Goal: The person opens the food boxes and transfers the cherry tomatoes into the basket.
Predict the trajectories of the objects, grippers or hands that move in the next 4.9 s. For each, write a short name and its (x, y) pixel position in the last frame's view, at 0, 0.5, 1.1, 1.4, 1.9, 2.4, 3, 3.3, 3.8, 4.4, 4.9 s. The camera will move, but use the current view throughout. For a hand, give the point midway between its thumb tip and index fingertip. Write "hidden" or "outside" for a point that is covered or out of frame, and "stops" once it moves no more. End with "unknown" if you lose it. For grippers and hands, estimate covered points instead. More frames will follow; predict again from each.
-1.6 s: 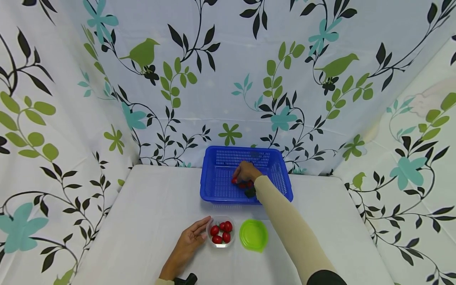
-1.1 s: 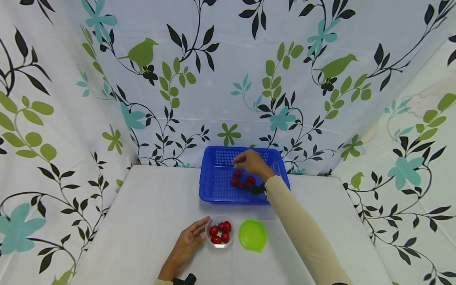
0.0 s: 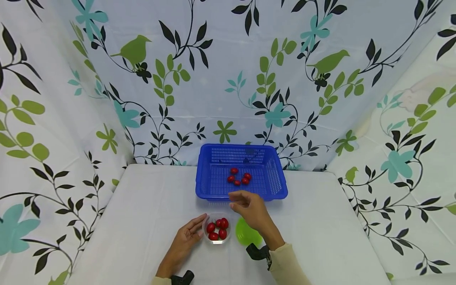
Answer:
red cherry tomato: (211, 227) (211, 227) (211, 227) (211, 227) (211, 227) (209, 229) (209, 229) (209, 229) (211, 227) (217, 217) (224, 204)
right hand: (226, 199) (220, 213) (214, 220) (215, 223) (211, 226) (207, 228) (204, 229) (204, 229) (207, 227) (213, 217) (220, 202)

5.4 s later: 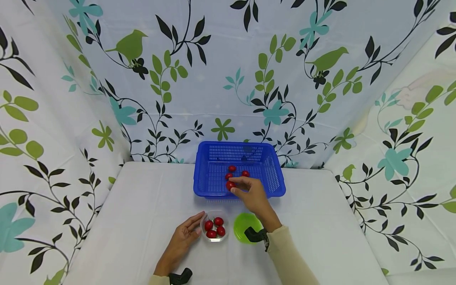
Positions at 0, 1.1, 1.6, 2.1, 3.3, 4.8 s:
red cherry tomato: (230, 185) (240, 164) (238, 163) (237, 166) (234, 173) (235, 174)
right hand: (227, 184) (236, 163) (234, 163) (233, 165) (233, 172) (224, 194)

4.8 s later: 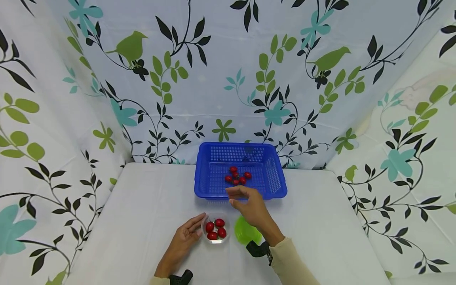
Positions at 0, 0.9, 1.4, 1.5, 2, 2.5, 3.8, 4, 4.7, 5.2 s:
red cherry tomato: (209, 226) (209, 226) (209, 226) (209, 226) (208, 227) (207, 228) (220, 207) (223, 201) (229, 184) (237, 172)
right hand: (224, 195) (209, 223) (207, 223) (207, 223) (206, 224) (203, 227) (217, 206) (219, 200) (227, 183) (234, 171)

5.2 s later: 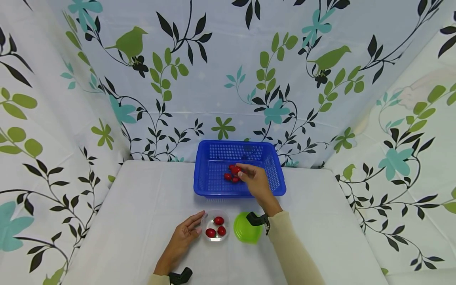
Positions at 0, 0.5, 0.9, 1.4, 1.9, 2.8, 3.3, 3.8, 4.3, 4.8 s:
red cherry tomato: (237, 170) (241, 164) (241, 161) (240, 161) (242, 163) (240, 168) (239, 170) (231, 168) stops
right hand: (234, 169) (238, 163) (238, 160) (238, 159) (239, 161) (238, 166) (237, 169) (240, 162) (238, 162) (225, 197)

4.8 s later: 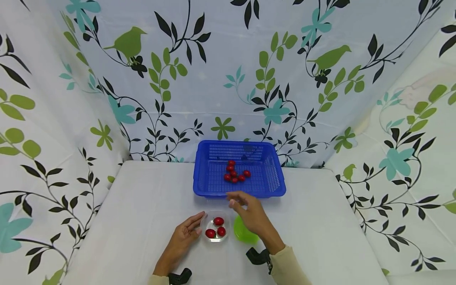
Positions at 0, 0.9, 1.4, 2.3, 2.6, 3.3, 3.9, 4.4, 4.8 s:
red cherry tomato: (210, 233) (208, 230) (207, 226) (205, 224) (206, 225) (215, 218) (220, 210) (225, 195) (231, 181)
right hand: (224, 198) (203, 229) (205, 222) (202, 223) (203, 224) (212, 218) (217, 209) (223, 194) (228, 180)

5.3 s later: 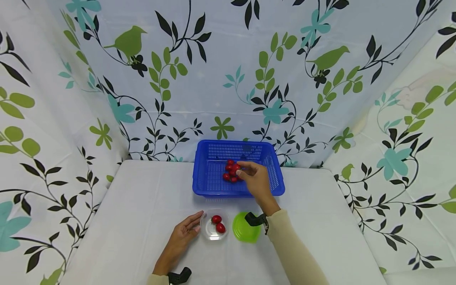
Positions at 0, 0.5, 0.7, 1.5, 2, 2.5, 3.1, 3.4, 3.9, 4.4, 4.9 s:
right hand: (233, 167) (234, 162) (232, 162) (234, 160) (235, 160) (236, 163) (236, 166) (235, 167) (236, 168) (236, 165) (234, 150)

